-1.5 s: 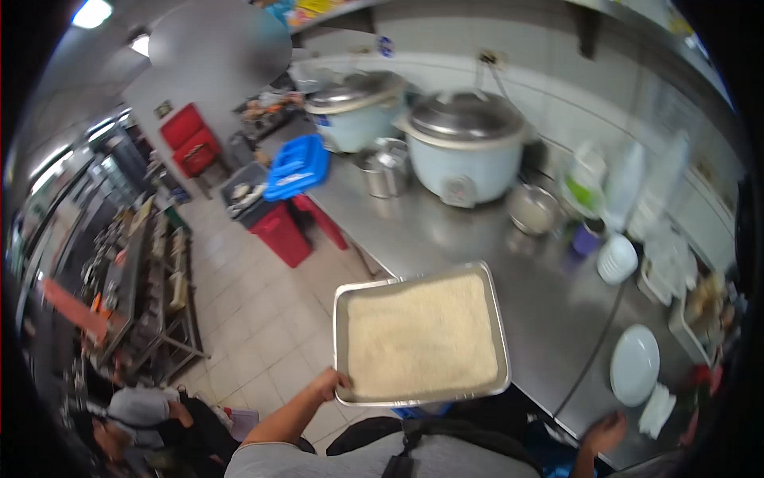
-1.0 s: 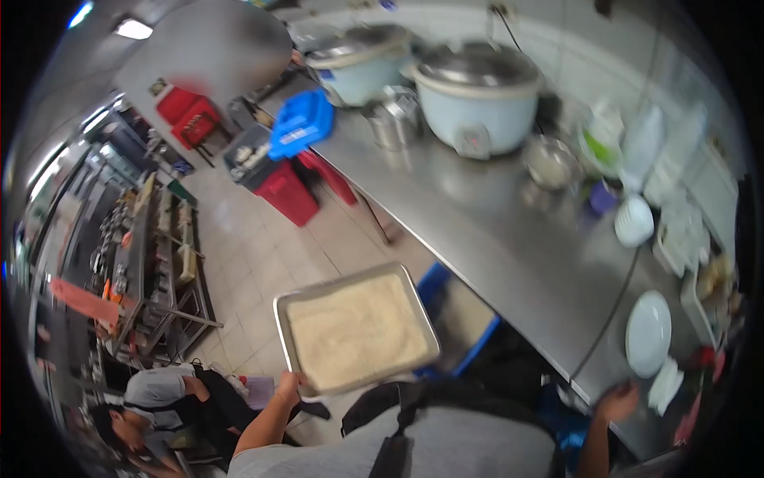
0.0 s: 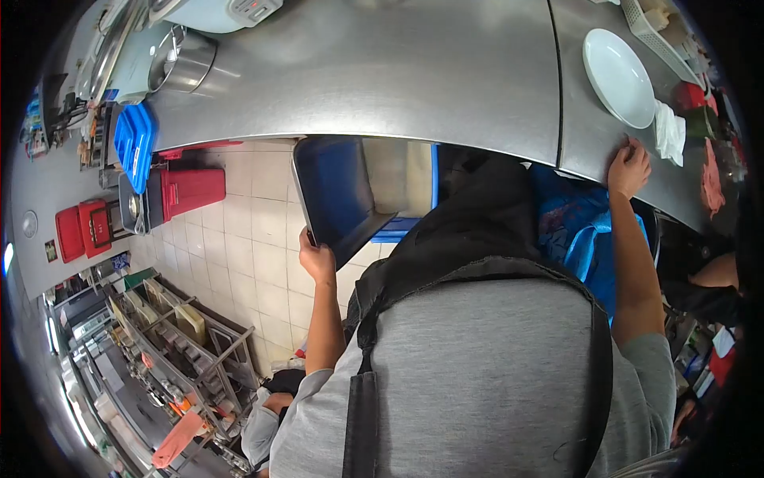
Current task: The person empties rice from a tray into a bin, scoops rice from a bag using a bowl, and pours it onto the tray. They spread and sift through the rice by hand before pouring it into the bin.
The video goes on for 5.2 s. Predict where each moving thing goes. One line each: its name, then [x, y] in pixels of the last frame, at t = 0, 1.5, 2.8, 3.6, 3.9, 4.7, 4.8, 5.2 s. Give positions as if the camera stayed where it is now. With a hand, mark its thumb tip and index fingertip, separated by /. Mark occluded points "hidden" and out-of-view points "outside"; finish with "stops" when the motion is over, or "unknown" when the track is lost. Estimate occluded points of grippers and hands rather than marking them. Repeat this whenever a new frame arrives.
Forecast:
stainless steel tray: [340, 197] [266, 212] [472, 78] [465, 74] [469, 67] stops
blue woven rice bag: [579, 233] [579, 233] [619, 264] [596, 252] [602, 253] [649, 282] [652, 284] [643, 263]
left hand: [319, 248]/[311, 229] [201, 287]/[192, 275] [290, 62]/[316, 62] [275, 90]/[290, 81] [262, 89]/[274, 80] [585, 243]/[587, 227] [584, 254]/[583, 247] [571, 206]/[570, 213]
right hand: [627, 147]/[632, 138] [626, 148]/[630, 139] [551, 217]/[567, 208] [580, 261]/[610, 279] [581, 270]/[614, 284] [602, 258]/[638, 267] [599, 256]/[636, 261] [603, 225]/[602, 226]

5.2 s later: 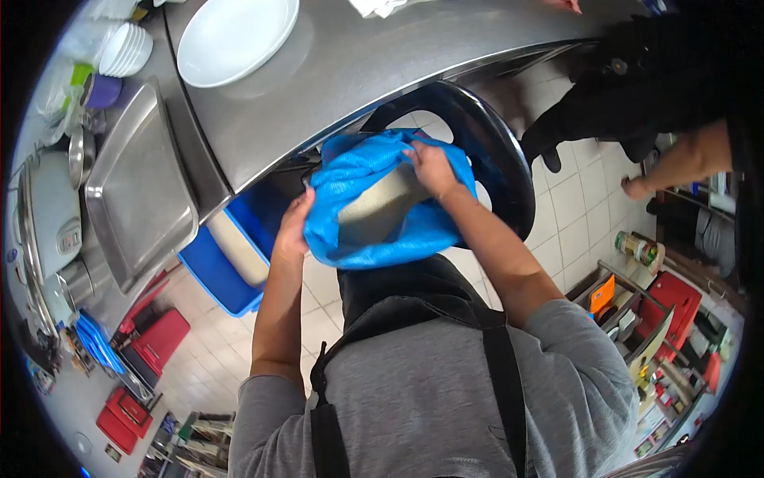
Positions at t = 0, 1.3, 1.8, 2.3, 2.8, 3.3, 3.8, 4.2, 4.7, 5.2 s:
blue woven rice bag: [388, 201] [384, 203] [386, 210] [392, 206] [394, 210] [365, 235] [368, 223] [363, 224] [357, 217] [360, 225]
left hand: [311, 189]/[328, 189] [323, 255]/[327, 243] [315, 256]/[328, 244] [322, 253]/[310, 242] [360, 186]/[363, 186] [286, 246]/[294, 247] [290, 202]/[283, 185] [338, 195]/[326, 185] [308, 221]/[255, 196] [293, 267]/[302, 256]
right hand: [404, 152]/[411, 150] [453, 214]/[466, 218] [466, 198]/[448, 193] [464, 194]/[444, 188] [461, 186]/[442, 186] [423, 237]/[408, 245] [448, 191]/[455, 174] [400, 172]/[397, 177] [380, 215]/[373, 197] [392, 291]/[363, 249]

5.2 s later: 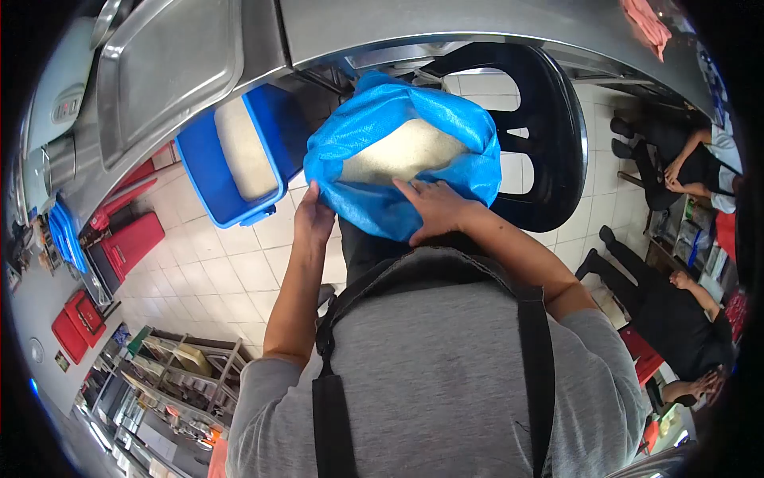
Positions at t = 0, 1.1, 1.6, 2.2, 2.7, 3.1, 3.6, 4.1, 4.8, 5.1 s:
left hand: [313, 180]/[324, 172] [317, 184]/[330, 179] [344, 190]/[366, 190] [354, 228]/[359, 228] [335, 209]/[346, 196] [358, 199]/[374, 193] [375, 151]/[349, 119] [367, 100]/[359, 89] outside outside
right hand: [416, 235]/[399, 181] [399, 120]/[378, 102] [364, 107]/[373, 110] [460, 176]/[494, 155] [488, 168]/[476, 161] [480, 172]/[463, 169] [462, 133]/[468, 124] [469, 117]/[462, 113] outside outside

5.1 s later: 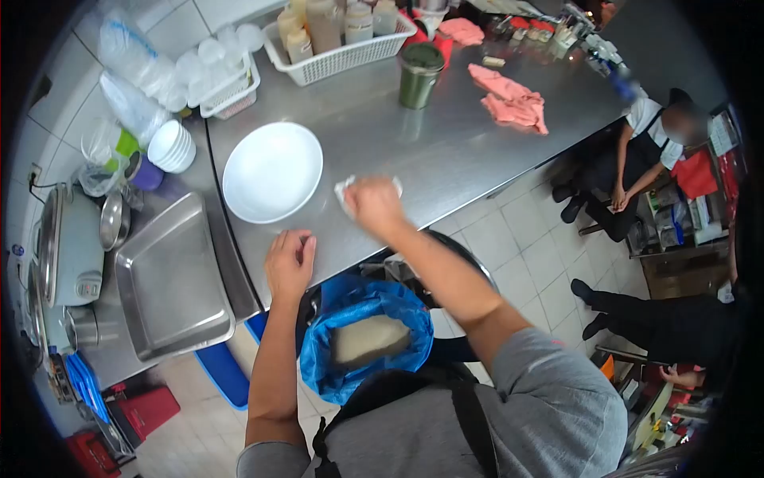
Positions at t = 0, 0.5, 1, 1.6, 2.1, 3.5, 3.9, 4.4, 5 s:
stainless steel tray: [173, 281] [173, 281] [173, 281] [173, 281] [173, 281] [188, 278] [185, 284] stops
wide shallow white bowl: [272, 172] [272, 172] [272, 172] [272, 172] [272, 172] [365, 373] [386, 354] [371, 340] [379, 336]
white paper napkin: [356, 194] [399, 213] hidden hidden hidden [581, 297] stops
left hand: [309, 241]/[308, 233] [362, 221]/[381, 214] [478, 287]/[477, 252] [379, 304]/[386, 292] [151, 426]/[154, 410] [137, 333]/[135, 328] [140, 334]/[135, 328] stops
right hand: [345, 192]/[355, 199] [351, 267]/[357, 223] unknown

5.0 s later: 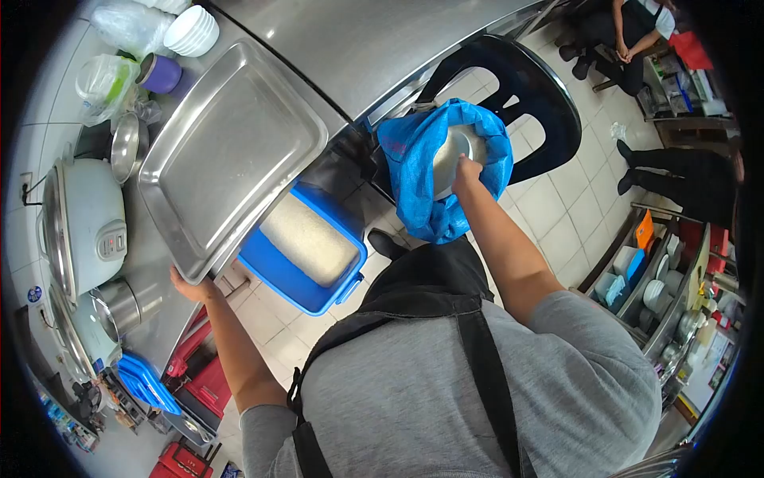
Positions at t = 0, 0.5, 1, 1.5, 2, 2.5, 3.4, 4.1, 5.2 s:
stainless steel tray: [229, 159] [225, 163] [218, 168] [217, 171] [220, 168] [216, 170] [229, 164] [251, 147] [253, 150]
wide shallow white bowl: [460, 159] [455, 161] [458, 151] [460, 163] [477, 172] [444, 161] [476, 172] [282, 93] [135, 160]
right hand: [460, 154]/[467, 161] [461, 156]/[464, 167] [453, 149]/[464, 151] [475, 147]/[470, 155] [521, 174]/[500, 173] [489, 163]/[469, 164] [532, 173]/[508, 168] [347, 32]/[328, 46] [152, 107]/[125, 112]

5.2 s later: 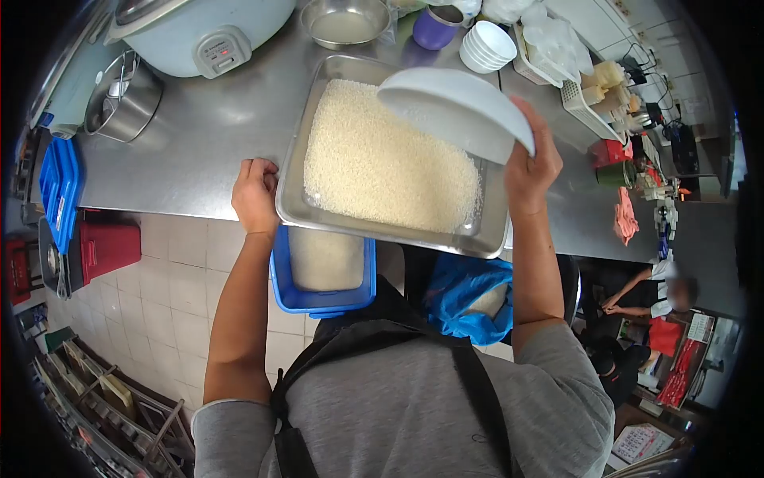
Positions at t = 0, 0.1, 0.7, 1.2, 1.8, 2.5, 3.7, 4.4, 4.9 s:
stainless steel tray: [394, 158] [395, 157] [397, 163] [393, 167] [391, 169] [397, 166] [403, 162] [425, 164] [425, 164]
wide shallow white bowl: [457, 111] [474, 106] [555, 169] [547, 162] [542, 157] stops
left hand: [267, 180]/[271, 172] [268, 180]/[271, 172] [267, 175]/[271, 170] [269, 174]/[269, 169] [269, 174]/[266, 169] [269, 175]/[270, 171] [271, 177]/[272, 171] [436, 168]/[440, 137] [475, 158]/[478, 133]
right hand: [521, 128]/[522, 99] [530, 123]/[538, 101] [567, 196]/[561, 193] [564, 183]/[566, 180] [553, 215]/[553, 208] [523, 211]/[521, 209] [525, 213]/[525, 210] [565, 226]/[576, 242] [564, 225]/[573, 238]

